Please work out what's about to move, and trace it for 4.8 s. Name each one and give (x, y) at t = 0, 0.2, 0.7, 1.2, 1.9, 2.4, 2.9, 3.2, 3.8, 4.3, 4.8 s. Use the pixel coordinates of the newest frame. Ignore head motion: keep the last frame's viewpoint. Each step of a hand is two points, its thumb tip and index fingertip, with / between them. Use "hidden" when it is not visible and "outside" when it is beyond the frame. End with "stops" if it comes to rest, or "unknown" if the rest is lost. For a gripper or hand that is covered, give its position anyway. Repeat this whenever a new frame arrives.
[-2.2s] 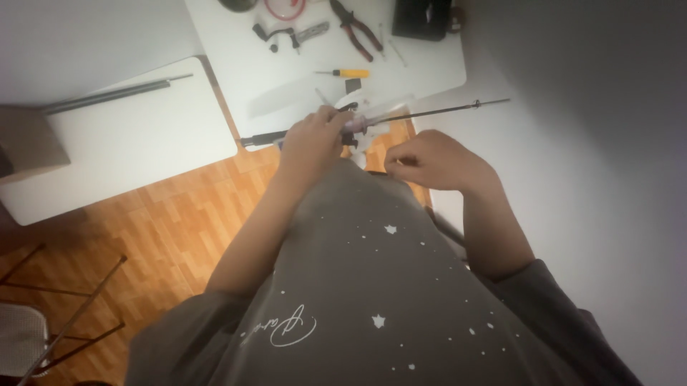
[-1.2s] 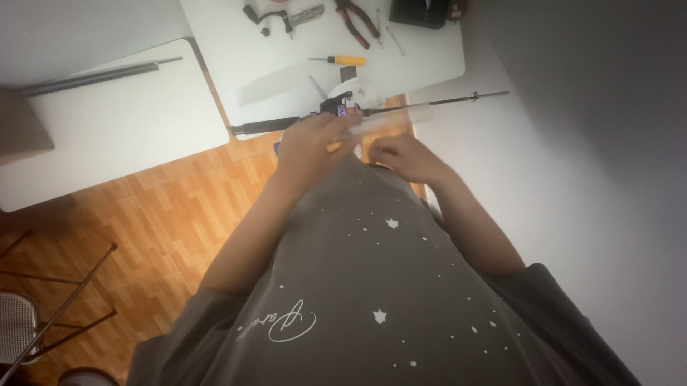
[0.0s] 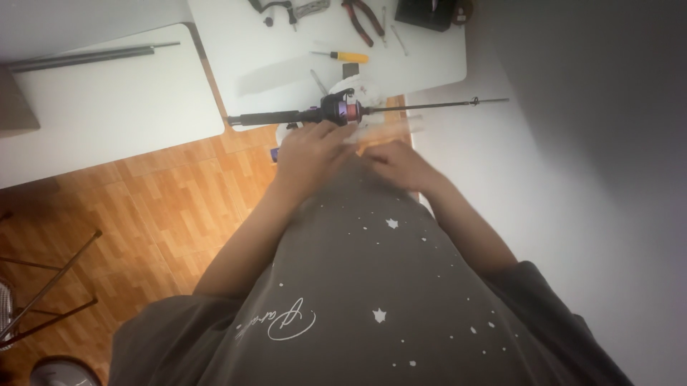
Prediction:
clear plastic tube with purple label: (348, 138) (350, 145) (353, 159) (354, 159) (346, 163) (348, 169) (352, 173) (350, 172) (349, 170) (347, 171) (343, 169)
left hand: (358, 147)/(356, 130) (357, 152)/(357, 133) (362, 174)/(372, 154) (367, 170)/(364, 160) (354, 169)/(354, 156) (345, 164)/(350, 157) (359, 187)/(359, 162) (359, 183)/(353, 167) (363, 179)/(356, 164) (359, 186)/(356, 162) (359, 179)/(349, 154)
right hand: (372, 165)/(371, 167) (368, 174)/(368, 173) (379, 145)/(382, 148) (377, 162)/(374, 168) (388, 135)/(383, 114) (371, 178)/(366, 162) (374, 172)/(371, 165) (374, 175)/(373, 164) (371, 172)/(376, 169) (372, 171)/(372, 160) (372, 167)/(376, 158)

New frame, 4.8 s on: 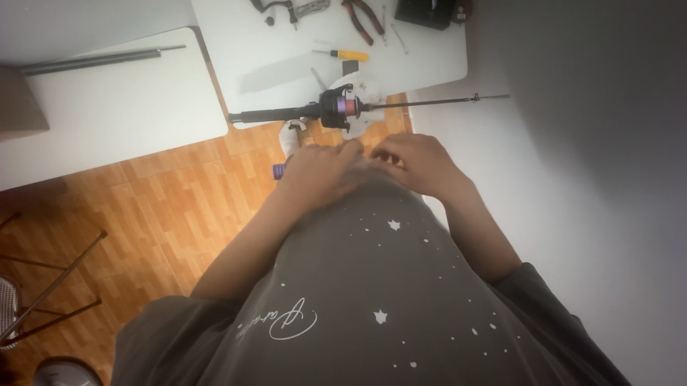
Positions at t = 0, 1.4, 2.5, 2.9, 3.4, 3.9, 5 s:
left hand: (361, 179)/(352, 153) (370, 184)/(359, 152) (362, 173)/(353, 151) (356, 168)/(350, 149) (354, 170)/(351, 147) (363, 166)/(354, 147) (359, 165)/(354, 147)
right hand: (374, 167)/(378, 158) (382, 165)/(379, 155) (381, 167)/(384, 150) (383, 171)/(389, 149) (385, 164)/(388, 146) (376, 159)/(381, 146) (379, 162)/(383, 151)

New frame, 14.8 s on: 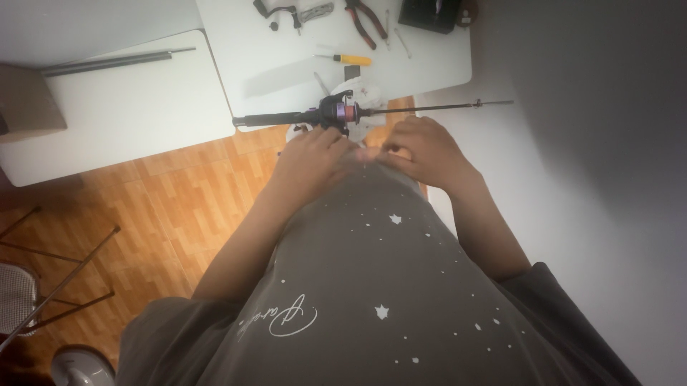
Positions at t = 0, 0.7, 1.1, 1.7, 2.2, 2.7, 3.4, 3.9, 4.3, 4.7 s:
right hand: (376, 159)/(393, 155) (379, 164)/(391, 149) (376, 157)/(385, 148) (381, 167)/(387, 140) stops

